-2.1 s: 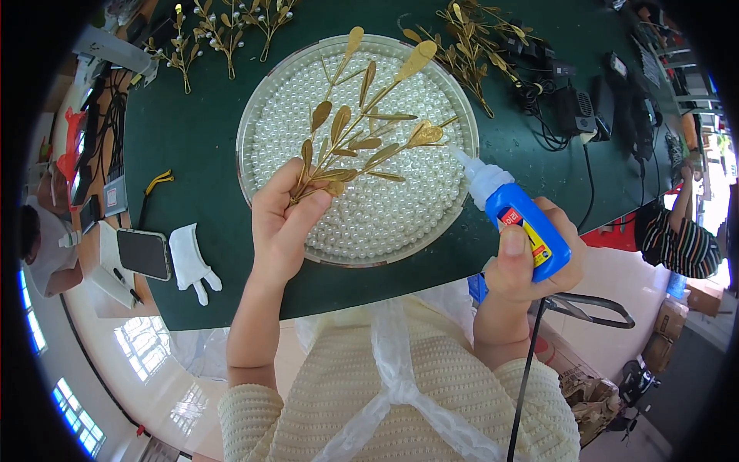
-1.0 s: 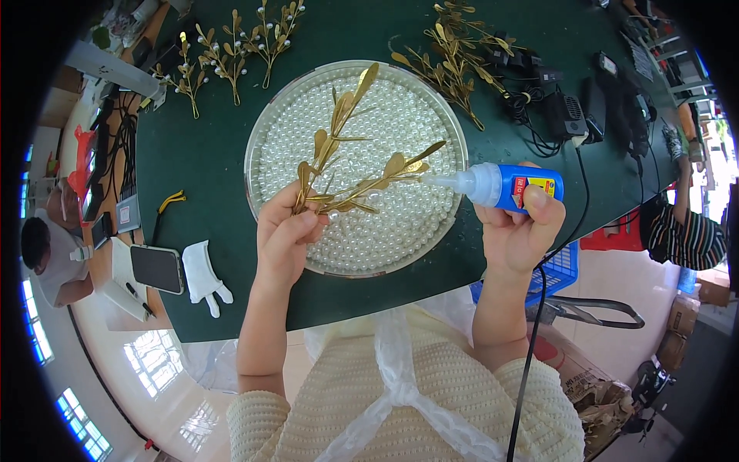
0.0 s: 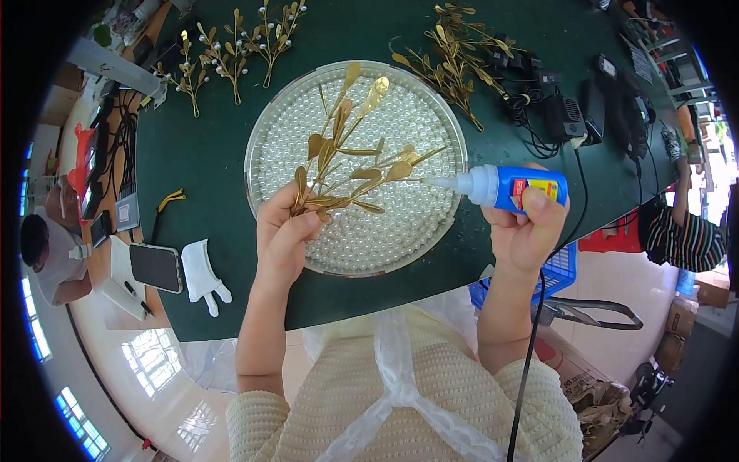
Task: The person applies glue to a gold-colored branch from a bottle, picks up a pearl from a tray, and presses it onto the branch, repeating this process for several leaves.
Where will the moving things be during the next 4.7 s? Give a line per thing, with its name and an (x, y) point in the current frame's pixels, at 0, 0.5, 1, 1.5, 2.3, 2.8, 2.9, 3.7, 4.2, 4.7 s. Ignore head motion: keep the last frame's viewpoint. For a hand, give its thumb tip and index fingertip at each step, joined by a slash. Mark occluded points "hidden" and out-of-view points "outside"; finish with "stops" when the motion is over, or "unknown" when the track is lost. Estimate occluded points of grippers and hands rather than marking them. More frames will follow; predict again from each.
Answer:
gold leafy branch: (346, 157) (352, 154) (348, 146) (348, 146) (341, 144) (337, 142) (336, 141) (337, 141) (340, 142) (350, 146)
blue glue bottle: (516, 188) (513, 179) (522, 190) (512, 194) (544, 142) (501, 141) stops
white pearl: hidden hidden hidden hidden hidden hidden hidden hidden (417, 180) (436, 172)
left hand: (309, 219)/(321, 199) (315, 220)/(325, 206) (319, 210)/(322, 197) (318, 212)/(323, 203) (310, 211)/(319, 187) (305, 203)/(309, 196) (305, 203)/(309, 196) (306, 205)/(315, 193) (310, 208)/(318, 187) (320, 209)/(324, 199)
right hand: (529, 192)/(522, 205) (529, 179)/(518, 184) (531, 194)/(526, 179) (514, 196)/(513, 208) (547, 168)/(533, 150) (490, 149)/(503, 139) (491, 154)/(507, 138) (412, 193)/(410, 186) (423, 191)/(426, 179) (437, 189)/(438, 166)

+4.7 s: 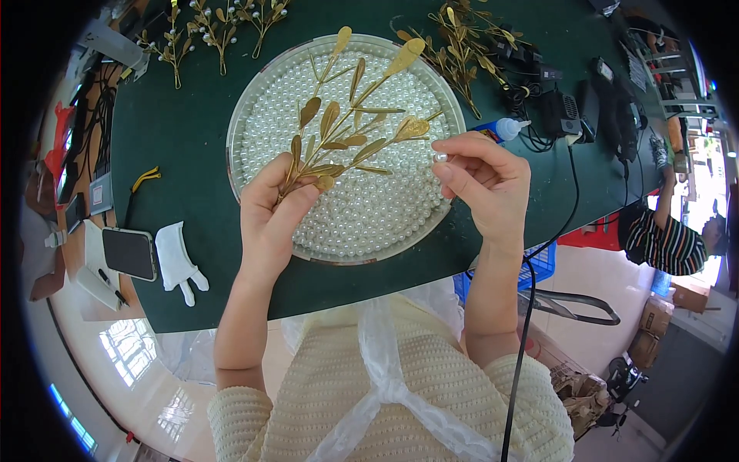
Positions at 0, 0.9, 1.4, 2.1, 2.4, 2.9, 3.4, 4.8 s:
gold leafy branch: (346, 122) (353, 130) (352, 128) (321, 128) (311, 130) (311, 119) (309, 113) (376, 123)
blue glue bottle: (497, 131) (497, 131) (497, 131) (497, 131) (497, 131) (492, 129) (530, 143) (485, 236)
white pearl: (439, 157) (439, 145) (432, 149) (387, 149) (369, 151) (330, 123) (336, 103) hidden
left hand: (310, 190)/(314, 179) (316, 193)/(313, 190) (314, 195)/(310, 191) (294, 191)/(287, 185) (282, 193)/(276, 188) (262, 184)/(272, 172) (265, 180)/(276, 173) (326, 197)/(329, 187)
right hand: (439, 174)/(442, 151) (438, 157)/(446, 140) (433, 159)/(441, 144) (424, 176)/(438, 152) (494, 164)/(494, 157) (485, 146)/(522, 124) (534, 146)/(529, 133) (470, 260)/(485, 248)

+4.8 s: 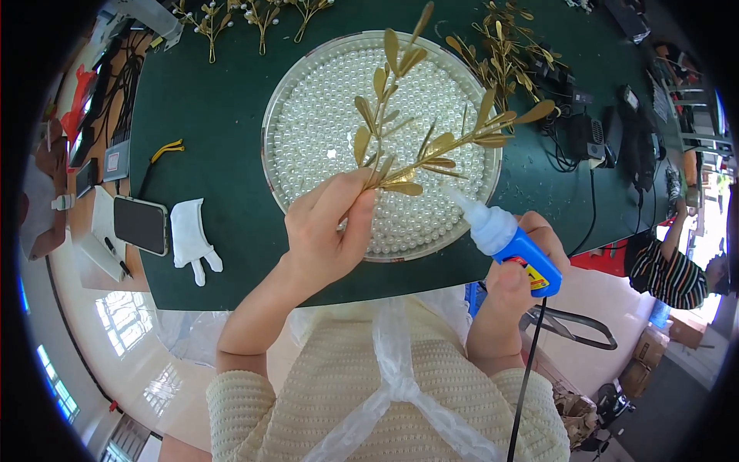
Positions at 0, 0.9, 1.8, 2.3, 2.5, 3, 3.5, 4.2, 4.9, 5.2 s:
blue glue bottle: (514, 248) (484, 251) (477, 259) (486, 253) (487, 249) (492, 240) (512, 243) (497, 247) (498, 245) (524, 239)
left hand: (366, 192)/(371, 181) (370, 191)/(381, 167) unknown
right hand: (505, 269)/(514, 260) (468, 256)/(493, 260) (458, 260)/(487, 264) (469, 252)/(496, 259) (470, 251)/(497, 261) (478, 240)/(495, 241) (506, 238)/(505, 239) (484, 234)/(493, 238) (482, 234)/(493, 238) (534, 237)/(513, 234)

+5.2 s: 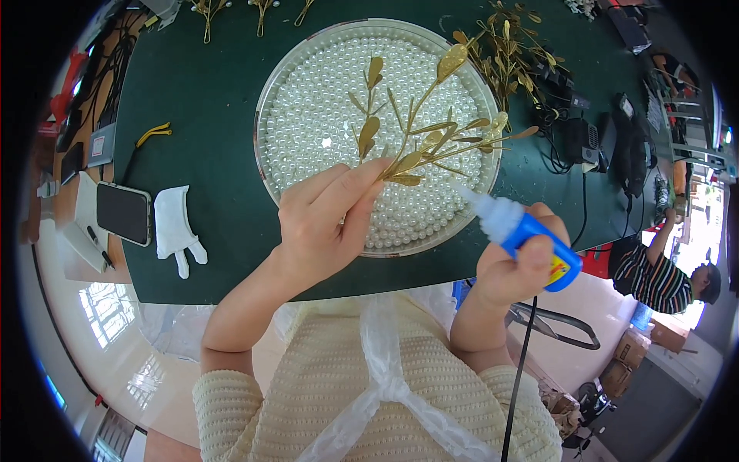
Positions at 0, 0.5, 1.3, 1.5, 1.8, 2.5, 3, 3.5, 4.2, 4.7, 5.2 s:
gold leafy branch: (421, 124) (410, 107) (402, 101) (398, 97) (402, 102) (419, 118) stops
blue glue bottle: (528, 240) (569, 177) (527, 149) stops
white pearl: hidden hidden hidden hidden hidden (451, 179) (435, 175) (428, 172) (436, 172) (442, 175) (440, 182)
left hand: (373, 184)/(384, 163) (345, 165)/(355, 147) (334, 161)/(346, 145) (336, 159)/(345, 142) (338, 158)/(348, 141) (360, 177)/(367, 158) (363, 177)/(374, 159) (371, 185)/(383, 161) stops
right hand: (537, 239)/(513, 234) (561, 191)/(557, 170) (521, 174)/(535, 163) (438, 185)/(437, 177) (421, 185)/(419, 175) (450, 191)/(461, 175) (432, 189)/(439, 165) (425, 186)/(429, 162) (441, 182)/(429, 162) (449, 182)/(438, 161) (436, 196)/(445, 173)

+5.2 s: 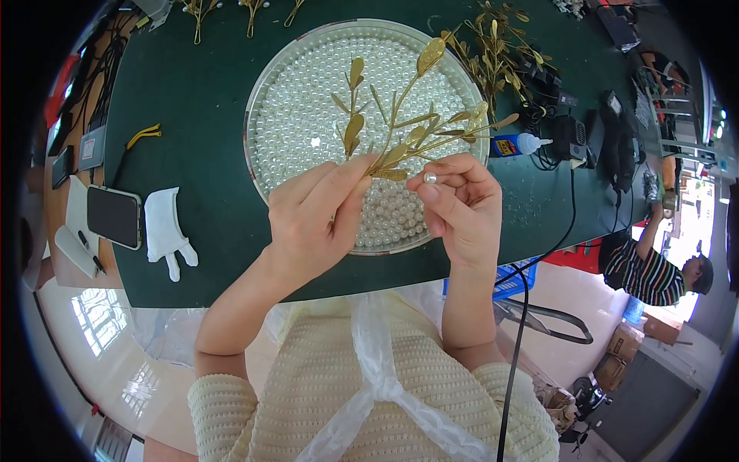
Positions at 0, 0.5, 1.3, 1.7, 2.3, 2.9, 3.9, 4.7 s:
gold leafy branch: (406, 118) (405, 116) (407, 119) (411, 119) (413, 119) (409, 119) hidden (391, 107)
white pearl: (430, 179) (430, 176) (437, 171) (427, 169) (423, 168) (412, 172) (388, 177) (373, 158)
right hand: (425, 193)/(434, 170) (425, 190)/(436, 170) (429, 182)/(430, 160) (430, 180)/(426, 159) (424, 179)/(422, 157) (410, 184)/(416, 166) (381, 192)/(394, 170) (382, 249)/(405, 186)

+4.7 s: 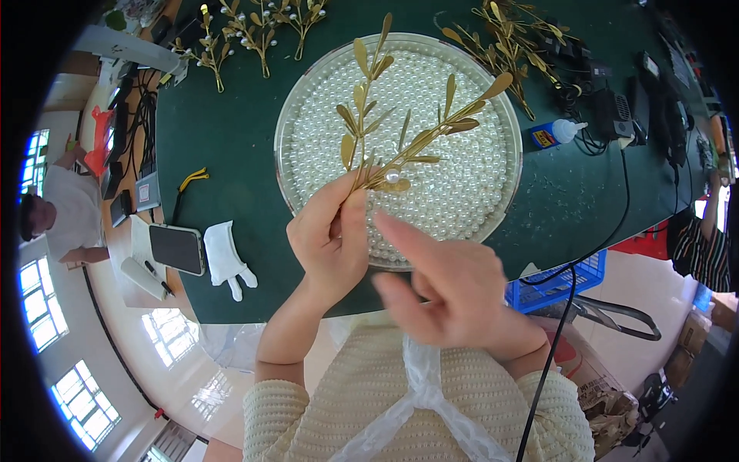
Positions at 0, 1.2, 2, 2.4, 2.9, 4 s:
blue glue bottle: (554, 134) (554, 134) (569, 136) (568, 140) (559, 141) (558, 149)
left hand: (358, 193)/(360, 174) (371, 186)/(373, 167) (374, 188)/(377, 169) (373, 186)/(375, 167) (375, 188)/(378, 172) (358, 196)/(366, 179)
right hand: (400, 269)/(407, 208) (570, 146)/(595, 131) (569, 143)/(578, 136) (558, 146)/(570, 140) (550, 146)/(565, 136) (545, 152)/(560, 151)

